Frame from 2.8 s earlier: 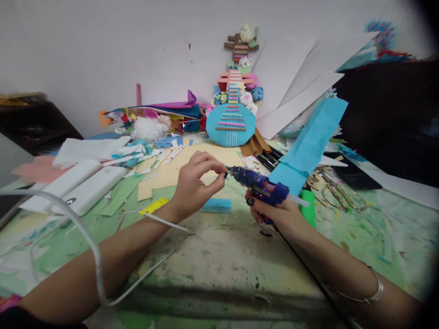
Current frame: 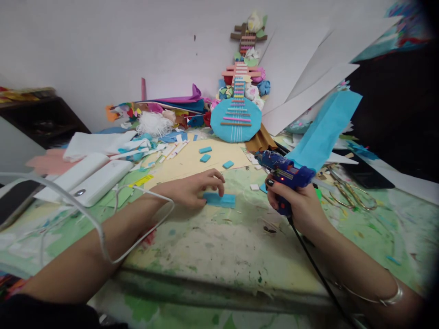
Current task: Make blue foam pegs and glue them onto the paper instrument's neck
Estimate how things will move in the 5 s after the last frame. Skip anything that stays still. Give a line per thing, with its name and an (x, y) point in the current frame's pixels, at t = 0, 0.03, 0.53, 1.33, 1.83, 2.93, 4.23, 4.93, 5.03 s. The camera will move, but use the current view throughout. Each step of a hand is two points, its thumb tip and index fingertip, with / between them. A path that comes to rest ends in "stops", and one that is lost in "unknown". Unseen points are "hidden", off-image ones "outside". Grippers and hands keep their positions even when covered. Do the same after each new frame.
dark blue hot glue gun: (286, 175) (286, 174) (283, 175) (285, 175) (283, 176) (275, 181) (271, 192) (275, 189) (276, 188)
blue paper-wrapped foam strip: (219, 200) (220, 200) (218, 198) (223, 200) (220, 201) (224, 184) (224, 197) (222, 199) (221, 199)
left hand: (206, 203)/(225, 201) (205, 204)/(225, 201) (213, 203)/(227, 204) (223, 200)/(224, 201) (202, 209)/(221, 202) (226, 185)/(227, 184) (217, 192)/(220, 197) (213, 198)/(222, 193) (219, 206)/(225, 197)
right hand: (269, 182)/(270, 184) (269, 182)/(271, 184) (267, 183)/(268, 185) (268, 184)/(268, 186) (266, 186)/(266, 187) (255, 190)/(262, 188) (255, 206)/(264, 210) (259, 203)/(268, 211) (259, 201)/(269, 210)

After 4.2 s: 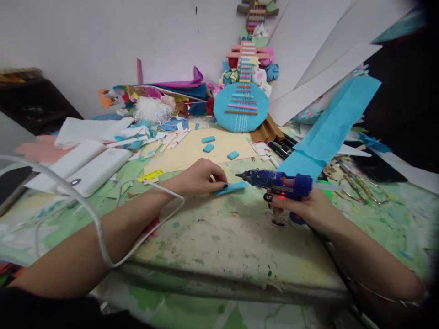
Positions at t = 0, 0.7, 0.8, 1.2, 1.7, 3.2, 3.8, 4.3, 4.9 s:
dark blue hot glue gun: (284, 184) (289, 181) (291, 180) (292, 179) (292, 179) (283, 190) (281, 190) (283, 189) (296, 184)
blue paper-wrapped foam strip: (231, 188) (230, 191) (229, 191) (240, 191) (229, 190) stops
left hand: (223, 184)/(226, 189) (219, 190)/(229, 185) (226, 198)/(231, 188) (236, 196)/(236, 198) (229, 191)/(232, 194) (233, 191)/(235, 194) (233, 191)/(235, 196) (233, 191)/(235, 195) (229, 196)/(242, 197)
right hand: (266, 198)/(275, 203) (270, 195)/(279, 204) (270, 193)/(280, 203) (272, 193)/(280, 202) (271, 194)/(282, 204) (271, 207)/(284, 213) (268, 207)/(276, 209) (271, 207)/(282, 210) (278, 200)/(287, 206)

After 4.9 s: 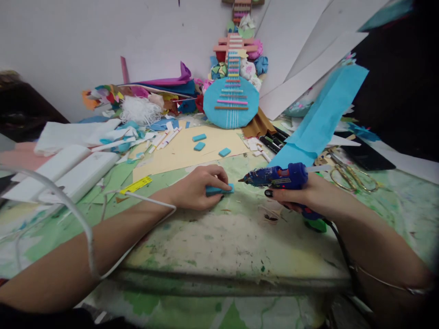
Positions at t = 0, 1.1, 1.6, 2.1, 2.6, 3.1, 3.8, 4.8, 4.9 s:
dark blue hot glue gun: (281, 177) (415, 181) (407, 192) (427, 197) (432, 197) outside stops
blue paper-wrapped foam strip: (218, 190) (226, 192) (224, 189) (221, 188) (218, 183) (218, 177) (223, 175) (227, 180) (226, 180)
gold-handled scissors: (348, 175) (348, 175) (348, 175) (348, 175) (344, 168) (418, 157) (259, 185) (261, 190) (261, 190)
left hand: (220, 194)/(234, 194) (228, 195)/(236, 196) (227, 182)/(234, 183) (227, 191)/(231, 186) (226, 183)/(224, 181) (225, 171)/(221, 167) (230, 175)/(231, 170) (232, 183)/(235, 177) (233, 183)/(236, 178)
right hand: (268, 195)/(278, 200) (384, 191)/(402, 196) (382, 198)/(399, 203) (424, 205)/(429, 202) (344, 174)/(352, 177) (382, 164)/(378, 157) (242, 204)/(257, 193) (243, 213)/(261, 201) (243, 213)/(262, 201)

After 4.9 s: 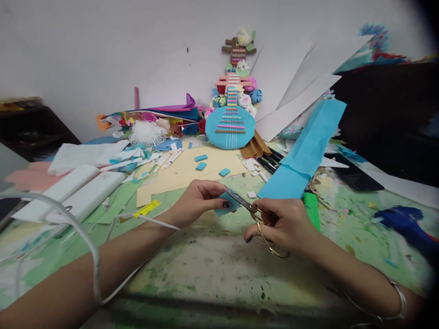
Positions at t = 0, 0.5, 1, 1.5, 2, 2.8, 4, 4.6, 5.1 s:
left hand: (232, 206)/(235, 200) (231, 203)/(234, 204) (235, 219)/(244, 208) (232, 204)/(241, 206) (232, 206)/(245, 198) (234, 206)/(239, 205) (235, 205)/(239, 209) (235, 211)/(240, 216) (235, 213)/(247, 205)
right hand: (242, 235)/(259, 223) (245, 227)/(262, 221) (243, 225)/(263, 218) (240, 227)/(257, 219) (238, 229)/(256, 220) (241, 229)/(257, 219) (245, 224)/(261, 223) (242, 236)/(254, 224) (246, 221)/(261, 212)

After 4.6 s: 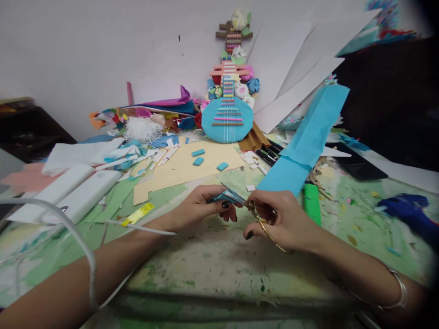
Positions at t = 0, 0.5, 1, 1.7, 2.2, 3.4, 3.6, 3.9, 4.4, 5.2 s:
blue paper-wrapped foam strip: (226, 197) (222, 199) (222, 204) (222, 202) (226, 203) (213, 174) (215, 175) (216, 176) (216, 176) (221, 182)
gold-handled scissors: (254, 208) (259, 200) (260, 201) (259, 234) (261, 203) (256, 202) (255, 202) (254, 202) stops
left hand: (232, 205)/(238, 210) (232, 207)/(244, 199) (231, 207)/(230, 206) (232, 204)/(226, 206) (234, 211)/(234, 205) (222, 182)/(221, 176) (224, 184)/(222, 177) (225, 184)/(223, 178) (225, 185)/(223, 181) (232, 192)/(229, 188)
right hand: (240, 231)/(253, 217) (244, 215)/(259, 205) (244, 215)/(256, 201) (248, 243)/(240, 230) (245, 210)/(245, 205) (243, 209)/(251, 214) (243, 210)/(252, 215) (243, 209)/(251, 215) (244, 210)/(260, 221) (240, 213)/(255, 219)

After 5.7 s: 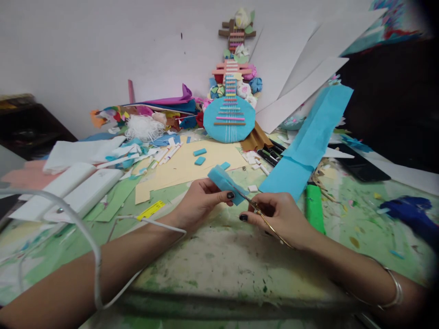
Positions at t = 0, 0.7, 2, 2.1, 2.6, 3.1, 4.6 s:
gold-handled scissors: (255, 207) (255, 207) (254, 206) (254, 206) (262, 200) stops
left hand: (237, 195)/(235, 192) (236, 197)/(234, 193) (239, 198)/(236, 194) (239, 198)/(236, 193) (235, 193)/(233, 189) (236, 196)/(233, 192) (227, 179)/(233, 190)
right hand: (241, 215)/(253, 219) (240, 214)/(253, 220) (239, 213)/(252, 221) (238, 213)/(253, 222) (245, 203)/(263, 216) (244, 207)/(252, 216) (249, 211)/(263, 223)

